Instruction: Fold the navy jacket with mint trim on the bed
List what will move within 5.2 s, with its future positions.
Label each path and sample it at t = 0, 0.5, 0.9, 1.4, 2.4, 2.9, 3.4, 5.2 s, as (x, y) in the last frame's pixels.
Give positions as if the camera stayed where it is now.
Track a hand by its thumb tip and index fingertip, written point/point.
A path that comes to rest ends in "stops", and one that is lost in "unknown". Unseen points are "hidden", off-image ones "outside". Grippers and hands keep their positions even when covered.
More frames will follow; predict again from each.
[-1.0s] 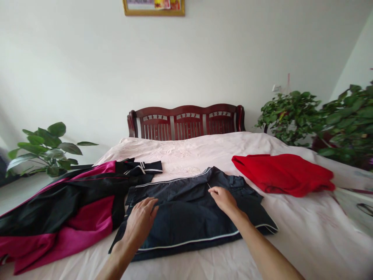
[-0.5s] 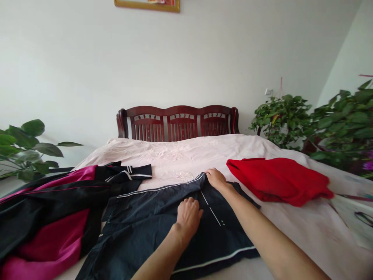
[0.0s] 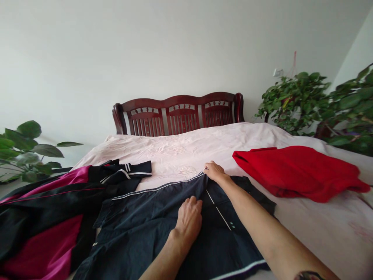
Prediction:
navy jacket with mint trim: (184, 229) (188, 230) (186, 230) (191, 229) (192, 227) (195, 227) (194, 229) (208, 234)
left hand: (196, 212)/(202, 207) (175, 206)/(179, 194) (128, 219)/(132, 209) (97, 233)/(100, 223) (112, 218)/(101, 228) (104, 225)/(105, 224) (111, 217)/(114, 219) (162, 200)/(171, 195)
right hand: (204, 170)/(205, 170) (193, 178)/(194, 169) (197, 187)/(199, 177) (160, 242)/(164, 216) (163, 241)/(165, 216) (163, 240)/(166, 217) (162, 241)/(165, 217) (189, 184)/(169, 192)

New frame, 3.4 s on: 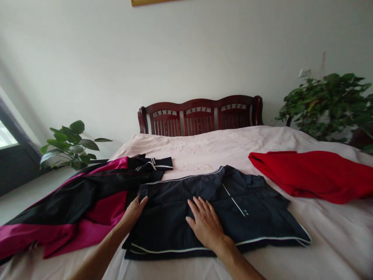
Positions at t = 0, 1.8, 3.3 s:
navy jacket with mint trim: (213, 212) (226, 215) (223, 214)
left hand: (148, 196)/(149, 198) (191, 183)/(196, 182) (187, 212)/(186, 206)
right hand: (188, 217)/(189, 201) (209, 176)/(193, 181) (193, 199)/(196, 187)

